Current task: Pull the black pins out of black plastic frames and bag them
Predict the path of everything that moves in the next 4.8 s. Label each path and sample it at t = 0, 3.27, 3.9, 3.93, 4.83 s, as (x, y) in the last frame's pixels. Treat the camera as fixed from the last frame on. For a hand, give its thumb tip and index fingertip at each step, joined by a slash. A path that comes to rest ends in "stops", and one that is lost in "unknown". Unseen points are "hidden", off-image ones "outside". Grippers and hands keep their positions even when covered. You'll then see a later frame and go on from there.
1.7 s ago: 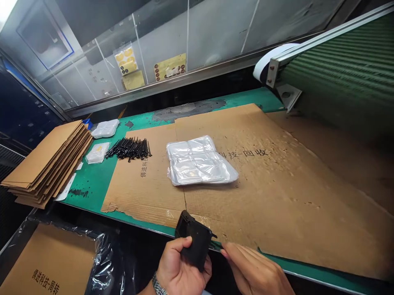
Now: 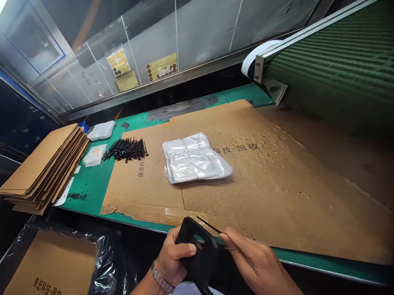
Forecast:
black plastic frame: (198, 252) (184, 257) (180, 242) (181, 242) (195, 217)
long black cable tie: (215, 229) (205, 227) (247, 196) (268, 207) (244, 205)
left hand: (199, 253)/(202, 244) (187, 241)/(194, 223) (188, 233)/(203, 243) (189, 233)/(204, 242) (172, 224)/(188, 226)
right hand: (223, 237)/(229, 255) (215, 234)/(221, 248) (251, 211)/(244, 203) (246, 213)/(237, 203) unknown

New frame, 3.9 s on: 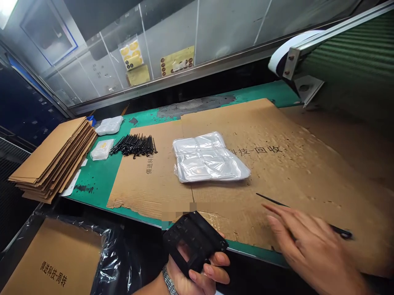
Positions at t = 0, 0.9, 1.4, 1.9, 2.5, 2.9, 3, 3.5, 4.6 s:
black plastic frame: (195, 243) (212, 220) (221, 208) stops
long black cable tie: (302, 215) (311, 219) stops
left hand: (203, 234)/(220, 245) (183, 223)/(200, 227) (185, 193)/(187, 189) (182, 170)/(185, 160) (183, 169)/(188, 168) (184, 158)/(185, 160) (183, 159)/(186, 159) (187, 164)/(190, 165) (202, 173)/(199, 166)

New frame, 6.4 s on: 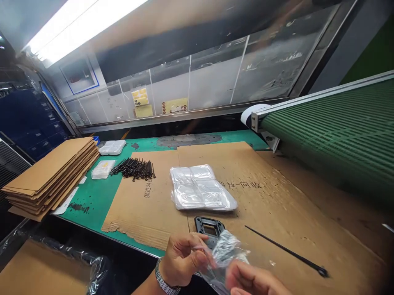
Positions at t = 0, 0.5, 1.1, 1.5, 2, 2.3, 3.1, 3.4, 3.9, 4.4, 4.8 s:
black plastic frame: (211, 231) (211, 231) (211, 231) (211, 231) (226, 252) (203, 285) (199, 265) (202, 261) (202, 248) (218, 267) (197, 268)
clear plastic bag: (223, 258) (266, 278) (219, 269) (196, 263) (181, 229) (211, 250) (196, 232) (199, 233) (205, 244) (229, 278) (207, 274)
left hand: (205, 256)/(202, 263) (230, 287)/(216, 278) (192, 246)/(186, 240) (175, 244)/(184, 243) (159, 217)/(161, 214) (179, 229)/(182, 225) (175, 225)/(181, 231) (186, 241)/(189, 232) (227, 289)/(228, 276) unknown

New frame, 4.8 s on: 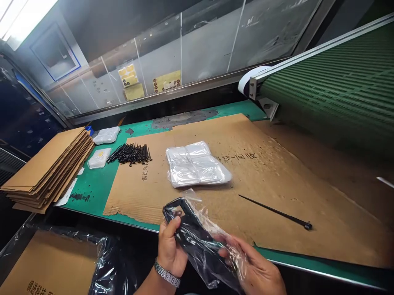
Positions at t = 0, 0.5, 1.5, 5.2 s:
black plastic frame: (194, 238) (194, 238) (221, 259) hidden
clear plastic bag: (203, 242) (201, 244) (223, 267) hidden
left hand: (182, 218)/(182, 215) (188, 219)/(184, 213) (222, 255)/(220, 254) (182, 225)/(181, 222)
right hand: (222, 241)/(216, 239) (232, 249)/(232, 221) (234, 259)/(218, 259) (247, 224)/(228, 212)

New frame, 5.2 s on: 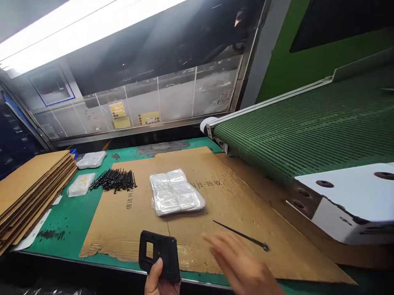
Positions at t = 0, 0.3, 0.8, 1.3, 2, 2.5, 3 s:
long black cable tie: (241, 234) (230, 237) hidden hidden (194, 274) (192, 278) (190, 283)
black plastic frame: (159, 256) (159, 259) (163, 265) (172, 277) (179, 294) stops
left hand: (164, 256)/(162, 253) (158, 259)/(158, 256) (162, 262)/(164, 260) (170, 275)/(175, 275) (179, 278)/(181, 271) (177, 283)/(178, 278) (179, 281)/(179, 266)
right hand: (215, 247)/(201, 236) (231, 236)/(239, 251) unknown

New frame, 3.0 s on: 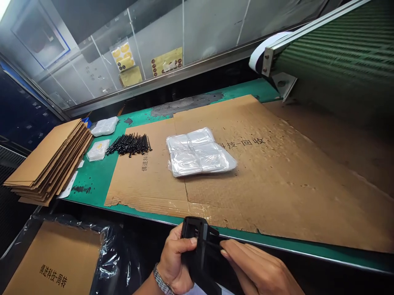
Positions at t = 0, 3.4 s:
long black cable tie: (215, 245) (214, 237)
left hand: (201, 240)/(201, 226) (191, 242)/(184, 210)

